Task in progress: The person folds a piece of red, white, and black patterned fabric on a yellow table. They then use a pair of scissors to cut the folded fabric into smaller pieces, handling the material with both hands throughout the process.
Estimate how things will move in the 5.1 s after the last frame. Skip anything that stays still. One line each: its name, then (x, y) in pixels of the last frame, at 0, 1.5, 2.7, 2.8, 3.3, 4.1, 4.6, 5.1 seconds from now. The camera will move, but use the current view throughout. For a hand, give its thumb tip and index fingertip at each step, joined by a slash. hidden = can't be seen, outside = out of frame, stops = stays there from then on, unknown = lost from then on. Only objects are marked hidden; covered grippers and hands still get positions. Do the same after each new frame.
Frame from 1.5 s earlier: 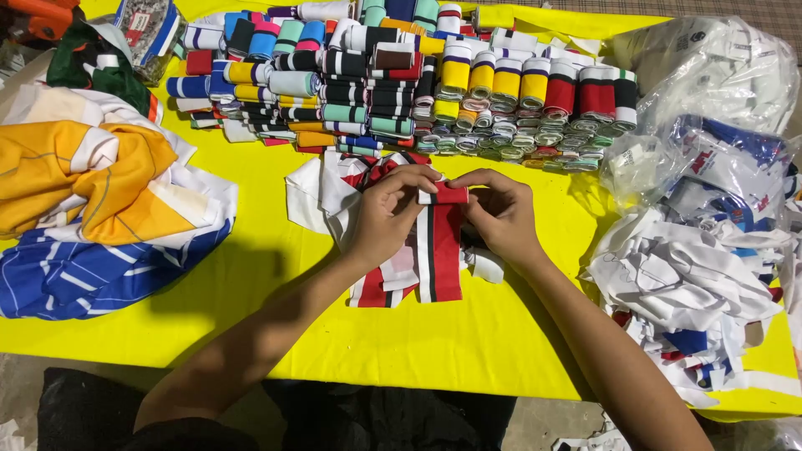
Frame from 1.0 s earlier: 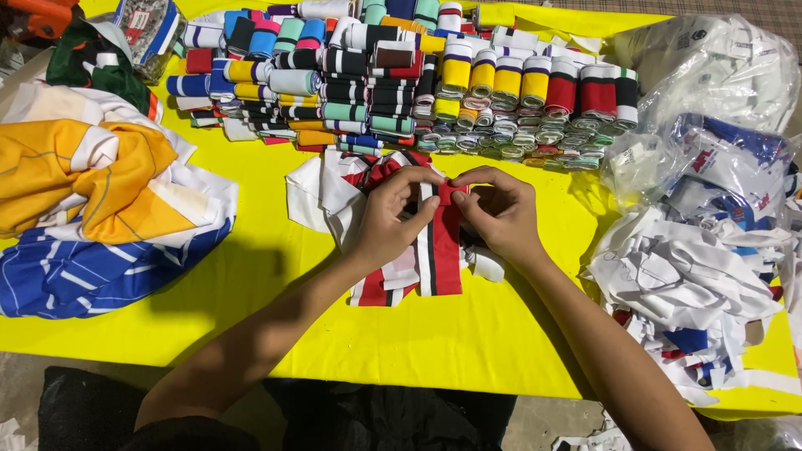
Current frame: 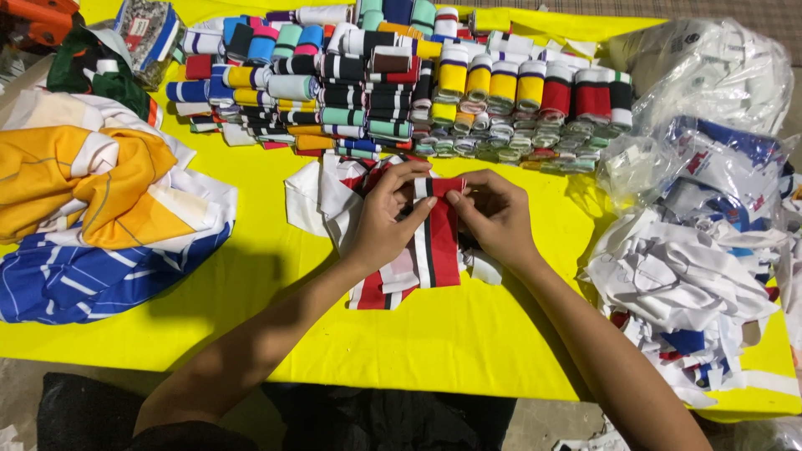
red strip with black and white stripe: (436, 231) (434, 217) (436, 202) stops
left hand: (433, 198)/(427, 164) (431, 193)/(427, 166) (439, 200)/(432, 162) (438, 201)/(436, 168) (434, 199)/(442, 173) (433, 197)/(434, 170) (433, 197)/(435, 170) (421, 198)/(439, 181)
right hand: (452, 193)/(453, 183) (446, 202)/(447, 188) (455, 190)/(450, 158) (456, 188)/(445, 157) (451, 196)/(443, 156) (452, 193)/(445, 177) (452, 197)/(448, 179) (462, 193)/(451, 182)

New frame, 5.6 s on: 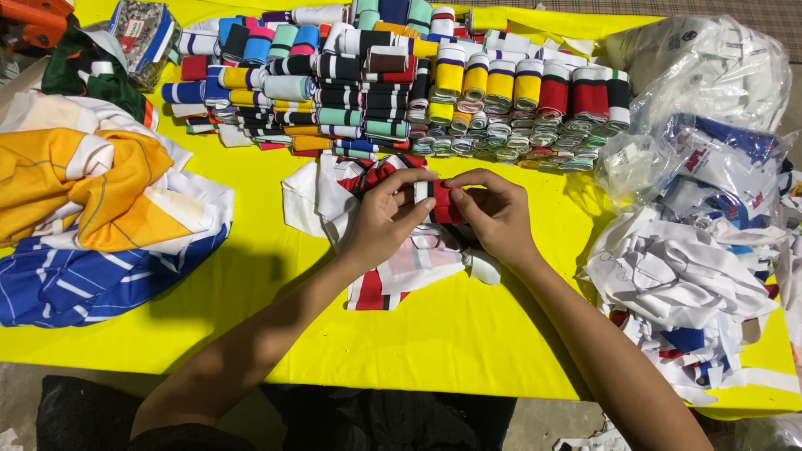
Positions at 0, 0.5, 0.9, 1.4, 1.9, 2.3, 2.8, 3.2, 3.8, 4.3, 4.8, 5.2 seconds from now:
red strip with black and white stripe: (439, 200) (444, 194) (444, 195) (444, 192) (445, 194) (445, 193) (445, 195) (445, 195) (442, 189) (442, 189) (450, 181) (585, 113)
left hand: (435, 204)/(437, 177) (439, 208)/(434, 174) (442, 211)/(431, 174) (437, 201)/(436, 179) (431, 199)/(436, 188) (437, 208)/(434, 175) (433, 203)/(439, 188) (430, 201)/(434, 186) (426, 193)/(425, 183) (426, 194)/(424, 184) (431, 188)/(429, 166) (514, 165)/(518, 153)
right hand: (453, 194)/(446, 182) (461, 188)/(457, 166) (459, 187)/(456, 164) (458, 190)/(456, 167) (463, 195)/(455, 191) (451, 196)/(461, 168) (450, 203)/(454, 174) (448, 202)/(447, 186) (449, 195)/(450, 184) (448, 197)/(449, 182) (458, 187)/(463, 176) (587, 127)/(596, 121)

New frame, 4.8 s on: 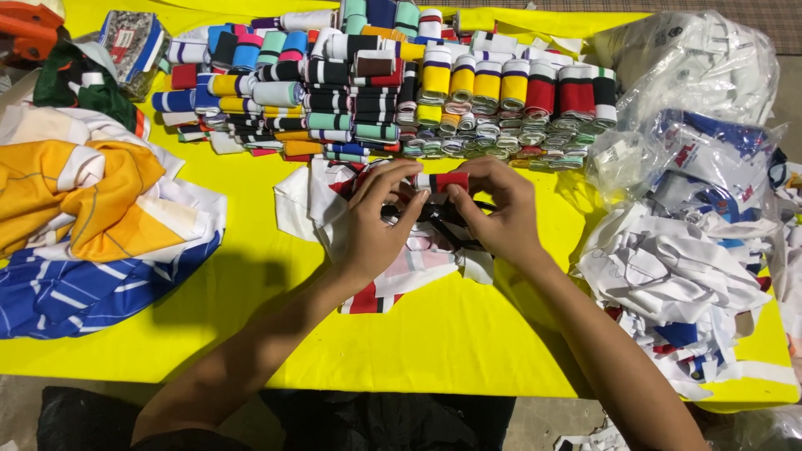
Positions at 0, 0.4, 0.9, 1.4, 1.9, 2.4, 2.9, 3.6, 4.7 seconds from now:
red strip with black and white stripe: (441, 182) (572, 111) (623, 80) (608, 92) (637, 75) (611, 89) (613, 88) (609, 88) (606, 99)
black scissors: (439, 217) (439, 217) (439, 217) (439, 217) (439, 217) (439, 217) (439, 217) (439, 217) (422, 210)
left hand: (422, 188)/(419, 166) (503, 164)/(506, 152) (571, 139)/(590, 121) (570, 131)/(611, 98) (564, 156)/(604, 118) (559, 154)/(617, 106) (571, 153)/(613, 113) (569, 154)/(611, 106) (376, 229)/(381, 189)
right hand: (449, 187)/(454, 176) (575, 125)/(583, 119) (634, 97)/(637, 78) (600, 123)/(608, 100) (642, 100)/(653, 73) (597, 129)/(609, 104) (611, 120)/(620, 90) (597, 129)/(618, 90) (421, 232)/(422, 206)

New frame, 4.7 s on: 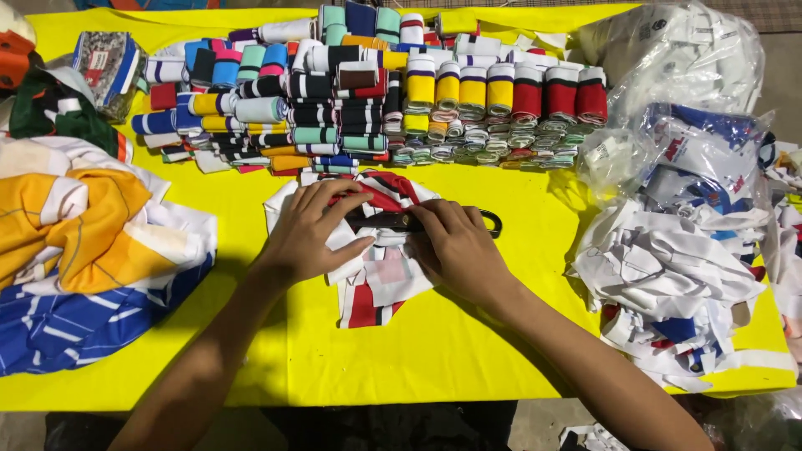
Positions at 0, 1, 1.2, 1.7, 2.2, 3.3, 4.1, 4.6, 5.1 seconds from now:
black scissors: (411, 222) (425, 236) (435, 230) (452, 219) (460, 219) (459, 220) (516, 234) stops
red, white and black patterned fabric: (370, 225) (371, 226) (371, 221) (360, 212) (353, 218) (347, 227) (377, 253) (373, 236) (399, 244)
left hand: (367, 238)/(369, 199) (353, 225)/(358, 184) (331, 208)/(345, 182) (324, 218)/(320, 207) (284, 190)/(284, 179) (296, 193)/(315, 190) (344, 235)/(362, 234) (350, 236)/(355, 208) (342, 227)/(348, 224)
right hand: (413, 239)/(413, 212) (432, 251)/(436, 228) (437, 245)/(445, 228) (464, 233)/(466, 214) (474, 234)/(473, 213) (472, 234)/(473, 215) (415, 270)/(415, 238) (428, 236)/(417, 218) (483, 187)/(464, 189)

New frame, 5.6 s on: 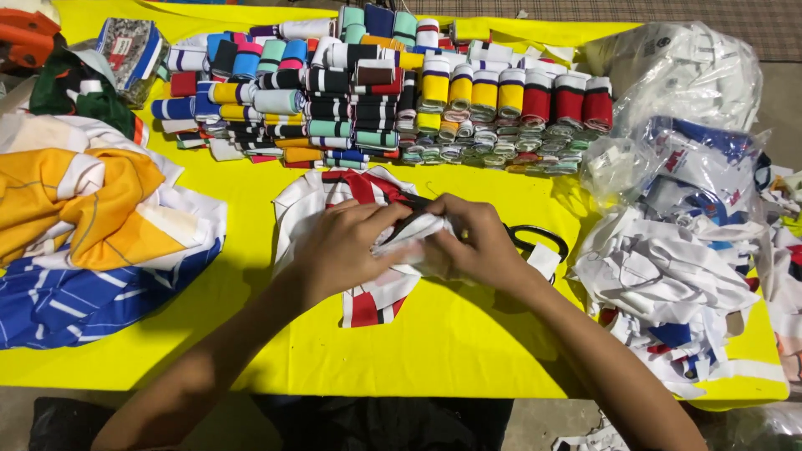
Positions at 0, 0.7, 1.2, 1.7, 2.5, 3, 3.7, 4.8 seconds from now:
red, white and black patterned fabric: (407, 234) (413, 234) (429, 216) (373, 219) (374, 225) (371, 220) (392, 211) (389, 217)
left hand: (408, 249)/(408, 217) (375, 241)/(398, 225) (378, 268)/(387, 212) (332, 183)/(336, 157) (393, 216)/(417, 257) (376, 227)/(376, 200) (378, 211)/(335, 159) (395, 245)/(392, 195)
right hand: (430, 226)/(425, 218) (438, 237)/(426, 221) (500, 194)/(480, 189) (441, 265)/(422, 279) (410, 266)/(407, 244) (414, 232)/(424, 206) (468, 200)/(449, 213) (447, 218)/(444, 210)

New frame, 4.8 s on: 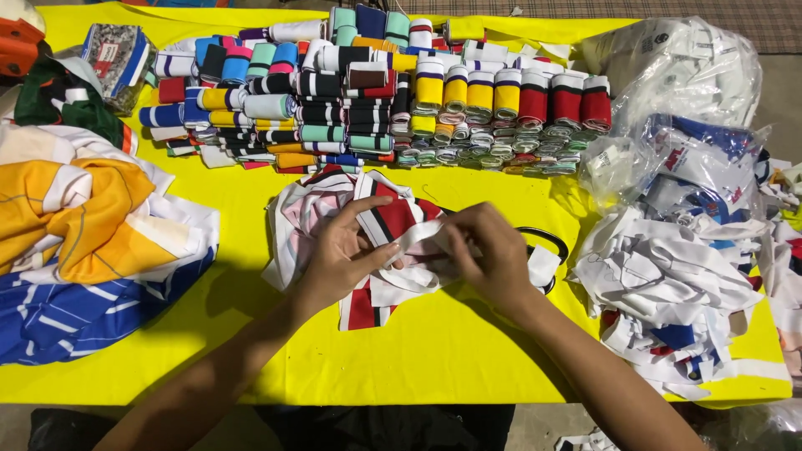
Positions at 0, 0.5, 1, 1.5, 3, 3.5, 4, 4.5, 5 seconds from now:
red, white and black patterned fabric: (388, 229) (395, 234) (396, 228) (390, 233) (369, 250) stops
left hand: (395, 258)/(391, 207) (398, 278)/(394, 204) (397, 262)/(389, 192) (400, 268)/(417, 205) (408, 262)/(399, 253) (424, 283)/(432, 271) (419, 278)/(428, 271) (406, 256)/(415, 249) (387, 229)/(396, 213)
right hand: (448, 229)/(444, 221) (419, 276)/(420, 274) (449, 235)/(437, 247) (435, 246)/(434, 261) (422, 260)/(428, 270) (426, 256)/(420, 258) (421, 257)/(416, 255) (437, 229)/(443, 224) (448, 227)/(447, 208)

